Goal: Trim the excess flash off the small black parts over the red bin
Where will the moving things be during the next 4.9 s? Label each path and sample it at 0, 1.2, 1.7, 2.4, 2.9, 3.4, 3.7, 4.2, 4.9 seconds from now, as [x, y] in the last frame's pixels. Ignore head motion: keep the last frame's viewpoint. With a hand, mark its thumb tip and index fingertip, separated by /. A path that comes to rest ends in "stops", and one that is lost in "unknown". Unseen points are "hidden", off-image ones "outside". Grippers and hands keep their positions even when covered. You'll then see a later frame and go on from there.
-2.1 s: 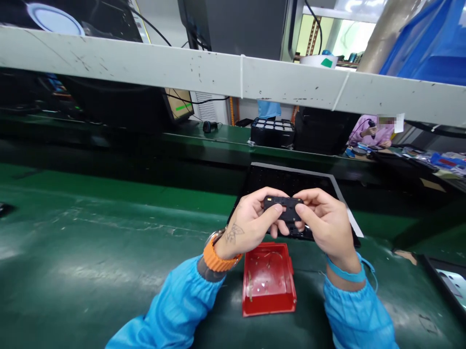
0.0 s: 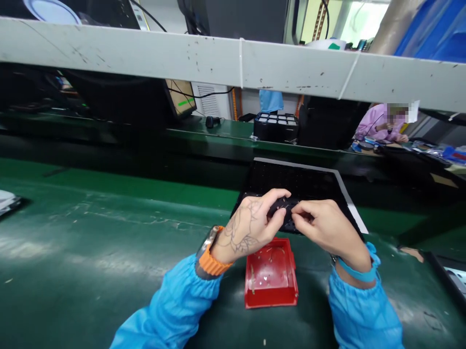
small black plastic part: [284, 208] [283, 203] [277, 196] [272, 194] stops
left hand: [282, 210]/[290, 198] [285, 205]/[289, 193] [285, 195]/[287, 188] [275, 195]/[284, 188] [277, 195]/[283, 186] [273, 197]/[283, 187] [275, 197]/[283, 186] stops
right hand: [295, 216]/[295, 226] [297, 207]/[290, 205] [290, 199]/[276, 196] [283, 202]/[269, 197] [283, 204]/[271, 196] stops

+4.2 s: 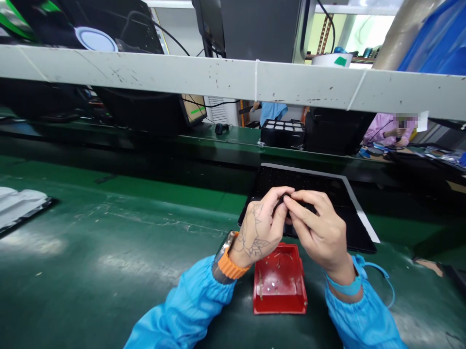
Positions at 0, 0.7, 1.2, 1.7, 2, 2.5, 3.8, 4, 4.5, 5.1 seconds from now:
small black plastic part: [284, 199] [285, 199] [282, 201] [271, 192] [273, 192] [277, 195] [289, 205] [288, 207] [289, 204] [286, 209]
left hand: [286, 202]/[294, 192] [289, 202]/[295, 193] [281, 194]/[283, 181] [268, 188]/[269, 179] [271, 188]/[271, 181] [276, 189]/[277, 183] [292, 193]/[288, 195] [289, 194]/[288, 196] [291, 196]/[289, 194] [280, 196]/[285, 199]
right hand: [295, 210]/[280, 201] [296, 211]/[283, 203] [309, 215]/[312, 219] [284, 260]/[281, 261] [285, 263]/[283, 266] [289, 263]/[284, 264] [297, 205]/[295, 204] [297, 206]/[295, 205] [298, 204]/[297, 202] [295, 209]/[293, 209]

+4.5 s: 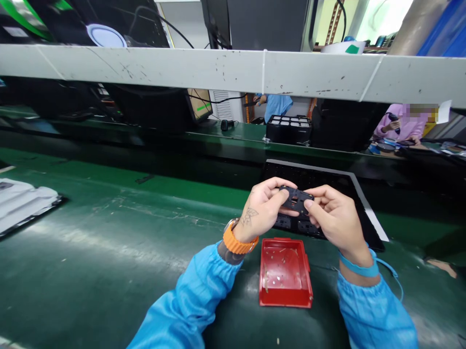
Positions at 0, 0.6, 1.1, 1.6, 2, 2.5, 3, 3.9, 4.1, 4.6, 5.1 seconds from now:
small black plastic part: [296, 200] [293, 204] [291, 195] [295, 205] [297, 208] [305, 215] [303, 213] [299, 218] [299, 218] [304, 216] [298, 212]
left hand: [298, 192]/[295, 189] [287, 191]/[291, 195] [289, 192]/[291, 181] [295, 205]/[303, 191] [294, 209]/[303, 199] [300, 219]/[309, 210] [298, 217]/[308, 207] [296, 215]/[305, 208] [299, 215]/[306, 209] [300, 217]/[308, 210] [297, 210]/[303, 204]
right hand: [304, 200]/[303, 198] [301, 204]/[300, 205] [303, 202]/[300, 203] [307, 217]/[313, 226] [309, 205]/[302, 205] [311, 214]/[309, 218] [311, 212]/[308, 216] [309, 212]/[306, 212] [309, 213]/[306, 213] [311, 214]/[309, 220] [309, 207]/[303, 211]

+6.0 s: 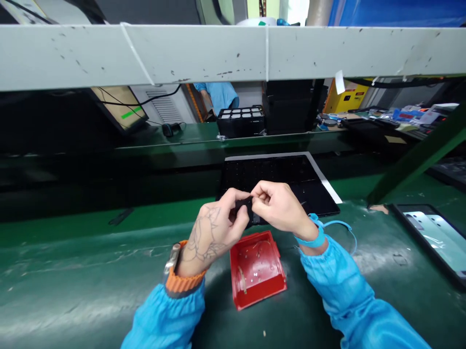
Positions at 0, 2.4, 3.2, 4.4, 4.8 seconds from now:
small black plastic part: hidden [187, 190] [233, 201] [212, 191] [206, 188]
left hand: [243, 206]/[249, 199] [190, 192]/[189, 191] [234, 196]/[249, 187] [214, 187]/[225, 177] [202, 180]/[218, 174]

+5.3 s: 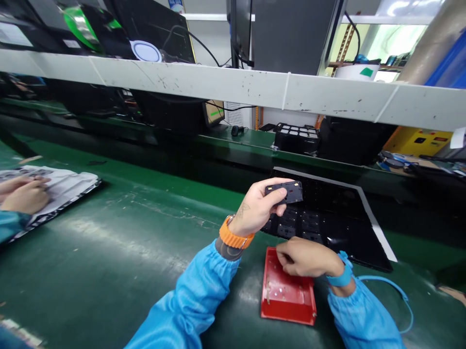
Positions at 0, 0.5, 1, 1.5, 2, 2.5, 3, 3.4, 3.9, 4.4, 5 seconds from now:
small black plastic part: [284, 193] [293, 202] [300, 211] [300, 213] [299, 215] [298, 215] [286, 205] [290, 207] [294, 219] [292, 216] [309, 227]
left hand: [291, 190]/[296, 184] [300, 201]/[306, 194] [308, 215]/[315, 204] [309, 214]/[316, 206] [309, 216]/[315, 209] [307, 215]/[312, 210] [295, 204]/[301, 199] [298, 208]/[304, 201] [305, 220]/[312, 214] [302, 217]/[309, 211] [313, 233]/[323, 223]
right hand: [291, 267]/[287, 268] [318, 215]/[316, 217] [320, 215]/[311, 208] [318, 218]/[310, 210] [317, 216]/[310, 213] [316, 218]/[310, 218] [317, 225]/[312, 216] [311, 224]/[301, 211] [323, 252]/[308, 254] [320, 242]/[303, 229] [320, 239]/[303, 227]

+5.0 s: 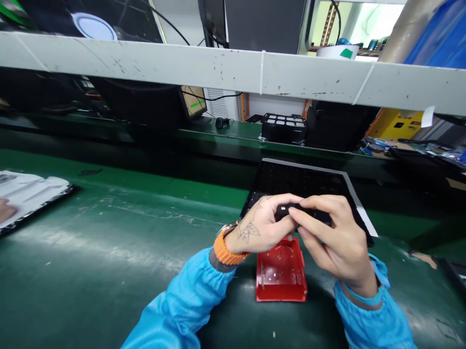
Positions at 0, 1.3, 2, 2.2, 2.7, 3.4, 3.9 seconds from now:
left hand: [299, 219]/[309, 209] [288, 220]/[304, 209] stops
right hand: [305, 224]/[288, 214] [297, 227]/[282, 219] [297, 229]/[282, 216] [296, 230]/[281, 219] stops

